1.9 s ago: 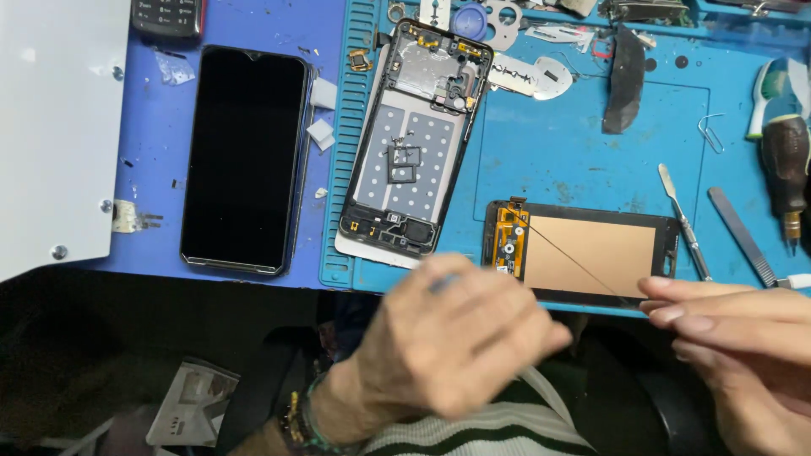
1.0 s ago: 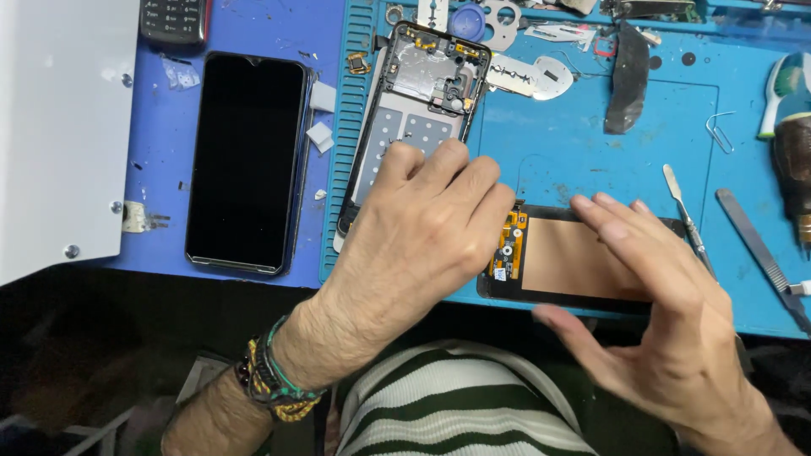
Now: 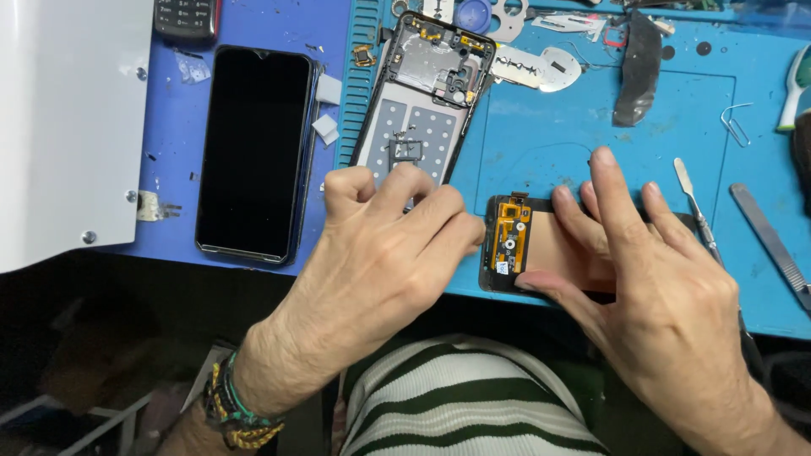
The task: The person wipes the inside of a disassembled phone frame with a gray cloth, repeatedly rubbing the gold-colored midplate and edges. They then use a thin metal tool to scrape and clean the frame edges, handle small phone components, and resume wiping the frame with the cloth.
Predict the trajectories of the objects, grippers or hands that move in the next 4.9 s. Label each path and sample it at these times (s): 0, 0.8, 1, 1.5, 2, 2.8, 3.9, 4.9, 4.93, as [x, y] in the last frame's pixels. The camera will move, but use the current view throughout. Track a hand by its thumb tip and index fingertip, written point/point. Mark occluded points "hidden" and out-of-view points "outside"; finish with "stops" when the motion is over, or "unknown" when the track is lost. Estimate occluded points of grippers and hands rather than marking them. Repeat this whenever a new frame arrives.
phone display panel with gold backing: [578, 251] [568, 248] [566, 248] [564, 248] [563, 250] [558, 249] [593, 263] stops
thin black adhesive strip: [588, 158] [585, 165] [579, 169] [569, 176] [565, 182] [549, 213] hidden [631, 350] [640, 350]
left hand: [460, 233]/[466, 228] [480, 221]/[479, 230] [477, 246]/[480, 250] [448, 305]/[463, 293] [486, 296]/[480, 254] [482, 328]/[481, 326] [610, 404]/[620, 385] [540, 306]/[580, 287] [540, 309]/[580, 285]
right hand: [533, 284]/[610, 159] [534, 280]/[605, 163] [532, 282]/[596, 167] [530, 280]/[593, 167] [528, 280]/[595, 171] [521, 272]/[588, 170] [574, 362]/[568, 326] [671, 385]/[648, 358] [685, 388]/[663, 362]

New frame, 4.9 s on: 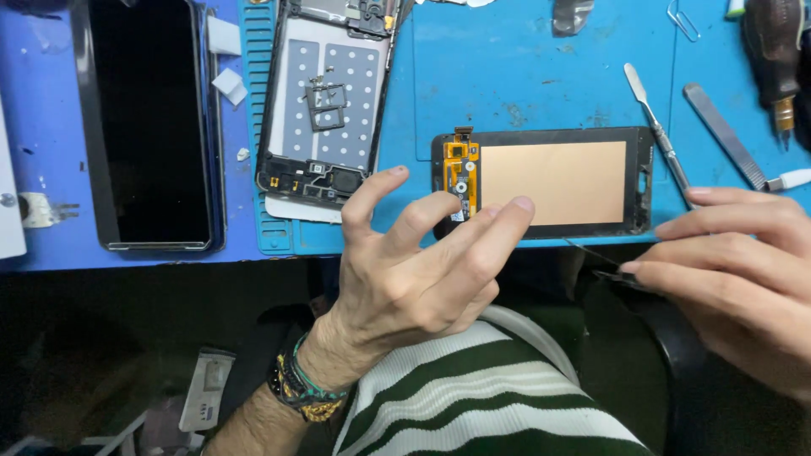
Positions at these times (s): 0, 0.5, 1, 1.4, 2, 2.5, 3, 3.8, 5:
thin black adhesive strip: [611, 270] [713, 254] [788, 243] outside [663, 226] [653, 254] [731, 213] [689, 168] outside
left hand: [491, 243]/[524, 207] [500, 235]/[514, 217] [529, 249]/[545, 204] [644, 240]/[649, 231] [670, 229]/[657, 224] [607, 238]/[606, 243] [616, 240]/[610, 237] [624, 249]/[616, 236] [625, 248]/[612, 242]

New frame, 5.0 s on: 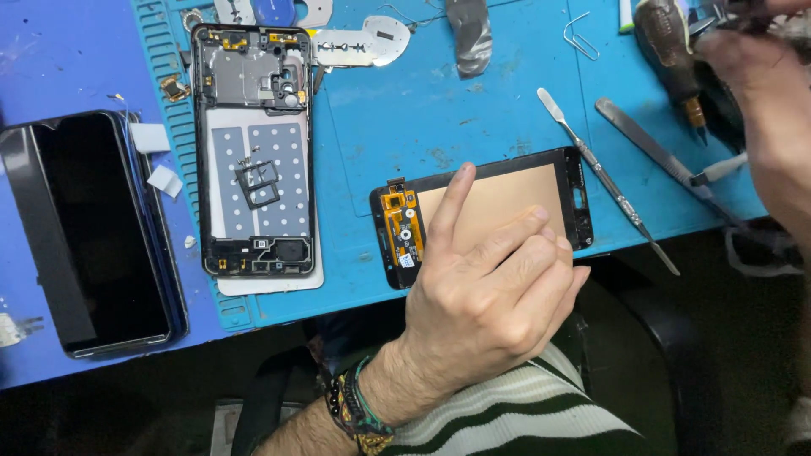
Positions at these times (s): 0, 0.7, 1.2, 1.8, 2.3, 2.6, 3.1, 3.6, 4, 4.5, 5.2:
thin black adhesive strip: [735, 18] hidden hidden hidden hidden hidden hidden [580, 330] outside hidden hidden
left hand: [578, 260]/[565, 256] [626, 385]/[638, 362] [564, 313]/[607, 305] [552, 387]/[548, 388] [530, 376]/[552, 353] [529, 365]/[530, 365] [540, 334]/[560, 347] [583, 372]/[549, 364] [478, 257]/[479, 252] [357, 223]/[349, 218] [466, 260]/[496, 265]
right hand: [731, 64]/[703, 56] [625, 352]/[619, 351] [567, 328]/[553, 232] [548, 356]/[519, 303] [547, 323]/[536, 243] [543, 334]/[525, 277] [551, 330]/[552, 312] [567, 348]/[572, 318] outside outside [790, 300]/[777, 279]

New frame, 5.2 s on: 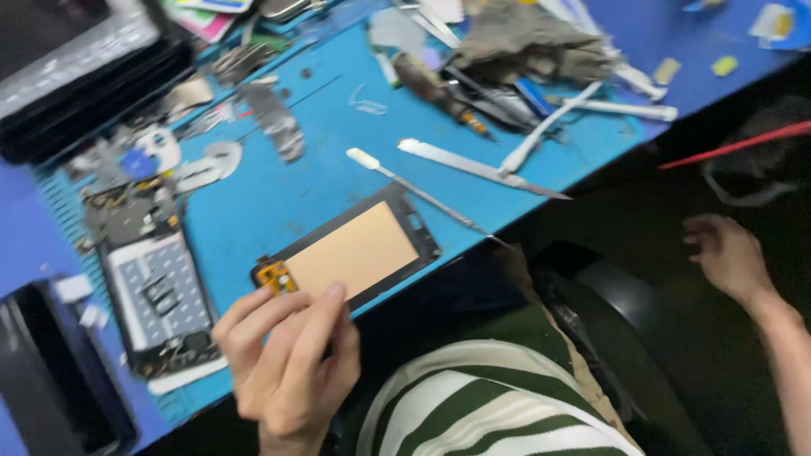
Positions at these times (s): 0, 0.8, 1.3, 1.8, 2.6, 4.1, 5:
phone display panel with gold backing: [346, 257] [340, 263] [330, 269] [318, 278] stops
gray cloth: [530, 44] [530, 44] [531, 54] [570, 341] [362, 327] outside outside
thin metal spudger: [428, 199] [411, 184] [427, 172] stops
left hand: [330, 297]/[343, 293] [373, 317]/[339, 276] [376, 304]/[331, 273] outside/[323, 324] [183, 443]/[208, 390] outside outside
right hand: [708, 242]/[692, 227] [442, 209]/[430, 180] [514, 70]/[484, 29] [530, 411]/[519, 361] [272, 335]/[276, 295] unknown

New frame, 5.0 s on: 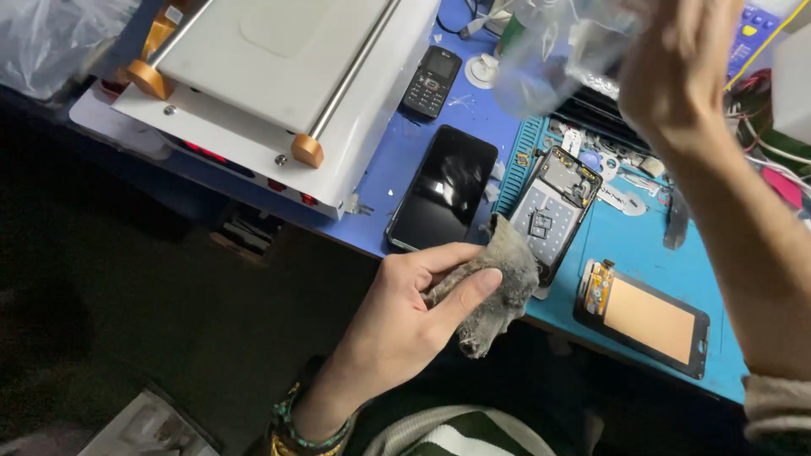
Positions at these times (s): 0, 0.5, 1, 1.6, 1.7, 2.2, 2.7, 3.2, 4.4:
gray cloth: [492, 289] [502, 284] [528, 330] [659, 436] [691, 433] outside [733, 369] [724, 344] [720, 308]
left hand: [494, 285]/[504, 266] [498, 286]/[503, 271] [528, 334]/[539, 309] [662, 427]/[669, 395] [687, 412]/[700, 383] [684, 404]/[689, 344] [659, 381]/[712, 328] [665, 381]/[704, 331] [679, 395]/[699, 325]
right hand: [657, 6]/[635, 35] outside/[591, 17] [555, 238]/[550, 175] outside/[645, 453] outside outside [742, 400]/[735, 361] [730, 373]/[723, 332] [722, 333]/[720, 307]

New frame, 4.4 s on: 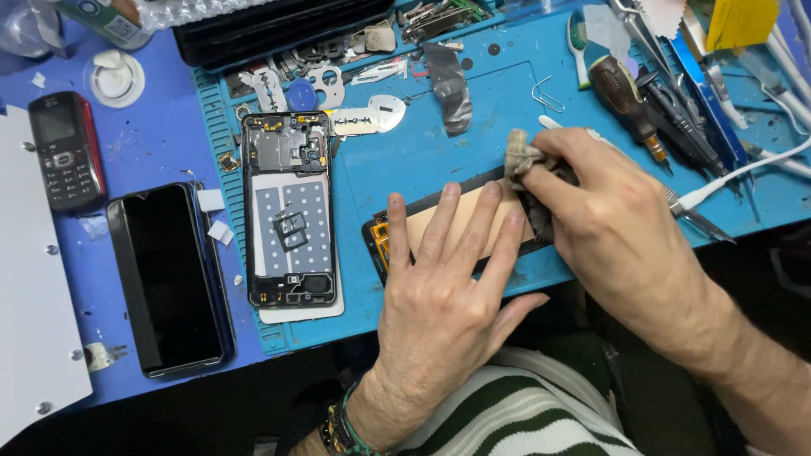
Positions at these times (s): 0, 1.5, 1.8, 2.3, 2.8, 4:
phone display panel with gold backing: [457, 225] [450, 228] [450, 226] [449, 227] [452, 226] [461, 248]
gray cloth: [530, 171] [548, 226] [544, 213] [547, 221] [553, 231] [745, 146]
right hand: [547, 202]/[526, 173] [566, 241]/[536, 203] [561, 231]/[532, 195] [558, 230]/[536, 201] [574, 255]/[538, 214] [734, 141]/[787, 80]

